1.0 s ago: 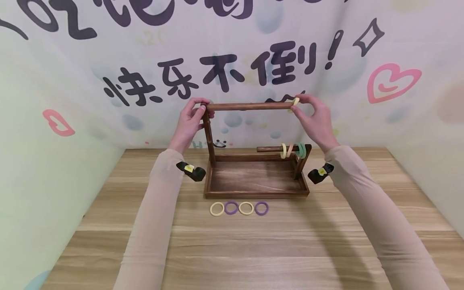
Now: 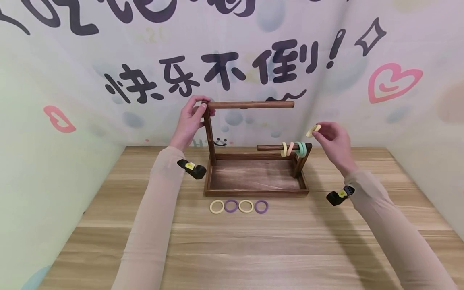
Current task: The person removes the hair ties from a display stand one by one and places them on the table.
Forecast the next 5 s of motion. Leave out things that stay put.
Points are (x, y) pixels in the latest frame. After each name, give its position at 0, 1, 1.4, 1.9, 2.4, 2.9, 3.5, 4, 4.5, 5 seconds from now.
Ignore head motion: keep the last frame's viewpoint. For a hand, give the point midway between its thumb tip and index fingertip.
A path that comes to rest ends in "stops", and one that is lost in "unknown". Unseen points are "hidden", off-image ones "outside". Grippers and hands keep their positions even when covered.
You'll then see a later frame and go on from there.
yellow hair tie: (313, 130) (318, 160) (310, 173) (296, 183) (289, 189) (283, 197) (276, 203) stops
left hand: (207, 102) (207, 102) (207, 102) (207, 102) (208, 102) (208, 102) (207, 102) (208, 102) (207, 101) (197, 108)
right hand: (313, 129) (317, 158) (309, 172) (296, 182) (289, 189) (283, 196) (275, 202) (277, 202) (286, 190) (311, 161)

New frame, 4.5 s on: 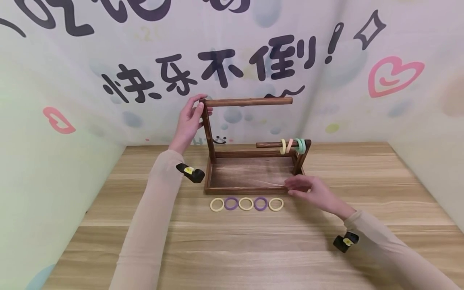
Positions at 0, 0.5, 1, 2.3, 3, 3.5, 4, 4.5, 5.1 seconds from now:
yellow hair tie: (283, 146) (283, 146) (283, 146) (283, 146) (283, 146) (283, 146) (284, 146) (278, 146) (261, 146)
left hand: (204, 99) (194, 107) (197, 123) (247, 148) (274, 143) (282, 144) (283, 146) (277, 146) (261, 146)
right hand: (286, 188) (311, 158) (309, 143) stops

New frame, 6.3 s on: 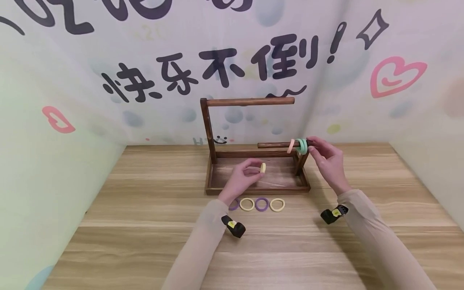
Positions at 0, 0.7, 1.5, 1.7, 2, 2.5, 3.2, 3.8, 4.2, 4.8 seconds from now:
yellow hair tie: (263, 168) (288, 184) (298, 199) (297, 199) (296, 199) (295, 200) (293, 204) stops
left hand: (262, 168) (290, 185) (300, 200) (299, 200) (298, 200) (297, 201) (296, 200) (294, 184) (290, 164) (294, 144)

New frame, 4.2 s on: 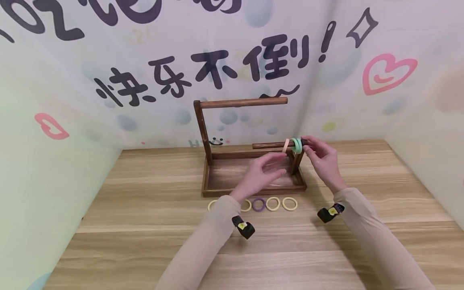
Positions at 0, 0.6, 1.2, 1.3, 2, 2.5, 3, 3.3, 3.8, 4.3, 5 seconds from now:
pink hair tie: (286, 146) (286, 146) (287, 147) (287, 147) (285, 144) (279, 144) (273, 145) (267, 145) (256, 145) (243, 151) (220, 157)
left hand: (285, 163) (288, 143) (291, 144) (291, 144) (287, 141) (281, 141) (275, 143) (270, 143) (258, 143) (243, 148) (221, 156)

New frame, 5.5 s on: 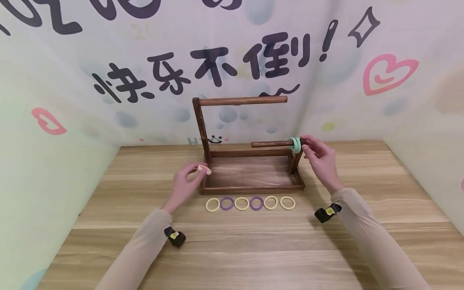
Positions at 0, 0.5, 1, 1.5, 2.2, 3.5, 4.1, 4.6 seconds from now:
pink hair tie: (204, 169) (193, 182) (195, 198) (197, 203) stops
left hand: (206, 168) (194, 181) (197, 198) (197, 202) (195, 188) (237, 158) (264, 140) (290, 140)

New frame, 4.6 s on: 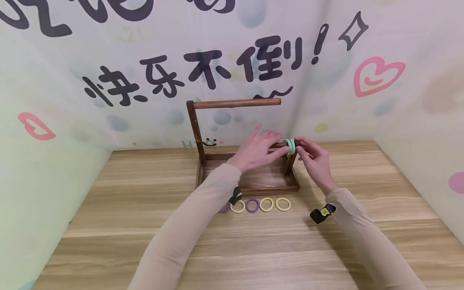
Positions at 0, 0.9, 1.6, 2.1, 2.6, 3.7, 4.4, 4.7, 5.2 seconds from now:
mint green hair tie: (289, 147) (288, 145) (288, 145) (284, 146) (270, 144) (241, 149) (225, 161) (216, 166) (205, 179)
left hand: (284, 142) (288, 144) (290, 144) (286, 146) (272, 143) (242, 148) (226, 160) (217, 166) (206, 179)

